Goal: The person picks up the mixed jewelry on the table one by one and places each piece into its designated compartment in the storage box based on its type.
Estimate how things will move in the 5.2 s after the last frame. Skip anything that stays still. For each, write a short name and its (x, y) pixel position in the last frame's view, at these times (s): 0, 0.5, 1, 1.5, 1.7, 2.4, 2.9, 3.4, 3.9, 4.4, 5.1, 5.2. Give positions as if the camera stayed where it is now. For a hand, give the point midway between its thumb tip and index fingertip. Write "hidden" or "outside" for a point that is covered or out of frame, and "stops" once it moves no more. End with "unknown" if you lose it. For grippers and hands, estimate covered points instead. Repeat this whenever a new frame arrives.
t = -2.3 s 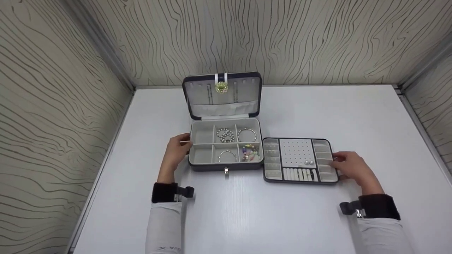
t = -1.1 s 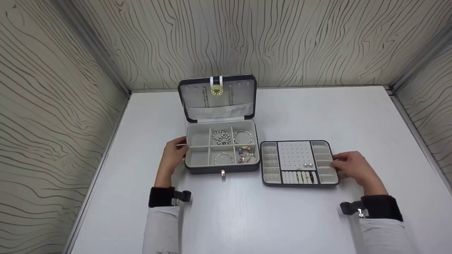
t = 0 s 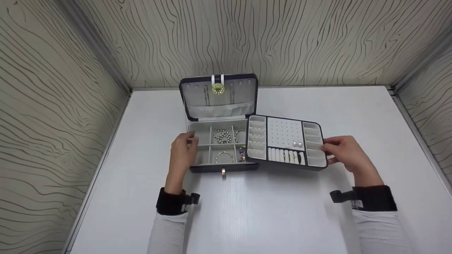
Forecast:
divided jewelry tray: (286, 142) (257, 141) (240, 141) (226, 139) (224, 139) (223, 140) stops
left hand: (202, 140) (223, 142) (211, 147) (198, 148) (197, 148) (197, 152) (197, 155) (197, 155) (196, 153) (194, 148) stops
right hand: (326, 150) (297, 148) (278, 146) (263, 143) (260, 143) (260, 143) (261, 144) (262, 144) (262, 144) (262, 144) (262, 132) (264, 122)

